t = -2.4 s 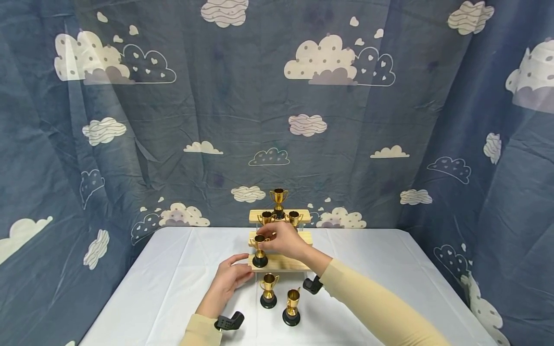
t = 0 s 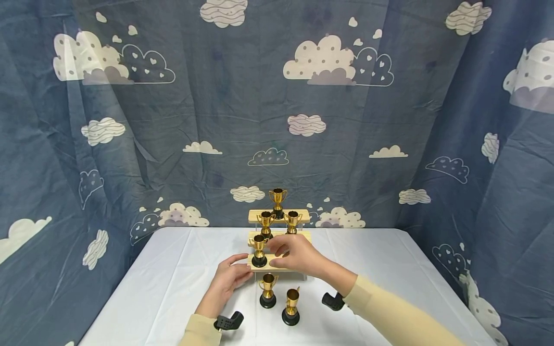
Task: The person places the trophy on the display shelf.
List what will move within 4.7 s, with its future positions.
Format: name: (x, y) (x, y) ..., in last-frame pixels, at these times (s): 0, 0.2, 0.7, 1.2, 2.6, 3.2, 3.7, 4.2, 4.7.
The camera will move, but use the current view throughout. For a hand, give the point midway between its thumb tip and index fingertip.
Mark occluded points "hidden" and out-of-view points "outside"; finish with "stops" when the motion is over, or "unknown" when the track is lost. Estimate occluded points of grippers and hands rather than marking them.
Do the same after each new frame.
right hand: (275, 254) (275, 260) (274, 268) (274, 272) (274, 278) (274, 276) (274, 275) (275, 272) (275, 269)

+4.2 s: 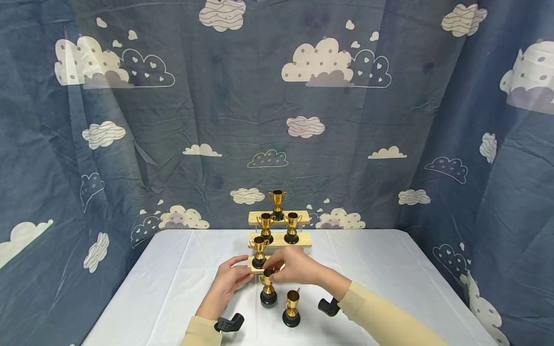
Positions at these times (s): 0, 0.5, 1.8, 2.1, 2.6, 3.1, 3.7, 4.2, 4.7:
small gold trophy with black base: (268, 288) (268, 284) (273, 267) (274, 264) (276, 258) (277, 255) stops
right hand: (275, 273) (275, 270) (281, 253) (282, 249) (284, 243) stops

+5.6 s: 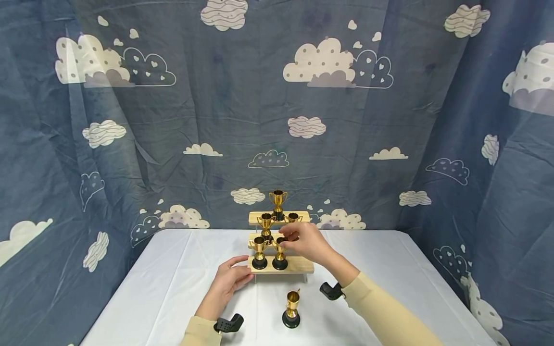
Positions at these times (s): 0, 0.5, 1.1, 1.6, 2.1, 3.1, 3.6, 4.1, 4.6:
right hand: (287, 238) (288, 238) (291, 239) (293, 246) (293, 261) (297, 286) (298, 292) (299, 293) (297, 297)

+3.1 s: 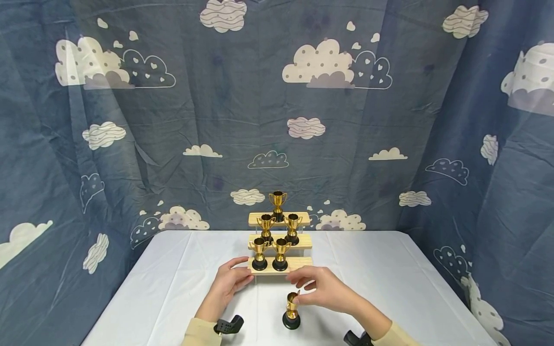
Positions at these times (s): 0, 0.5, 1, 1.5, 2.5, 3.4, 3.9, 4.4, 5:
small gold trophy with black base: (292, 310) (292, 310) (292, 310) (292, 310) (292, 308) (292, 300) (292, 293) (293, 287) (294, 279)
right hand: (297, 287) (298, 292) (298, 293) (297, 297) (298, 297) (297, 288) (299, 280) (299, 273) (301, 267)

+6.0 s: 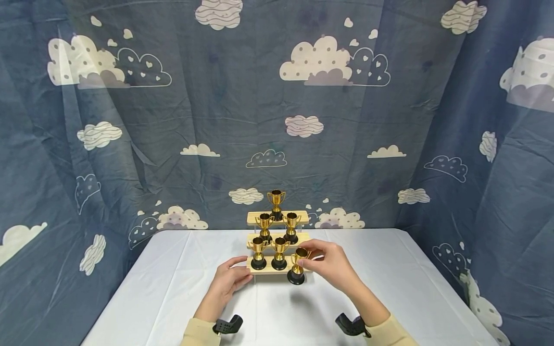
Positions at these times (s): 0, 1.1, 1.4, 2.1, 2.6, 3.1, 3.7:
small gold trophy with black base: (298, 266) (301, 257) stops
right hand: (305, 253) (309, 244) stops

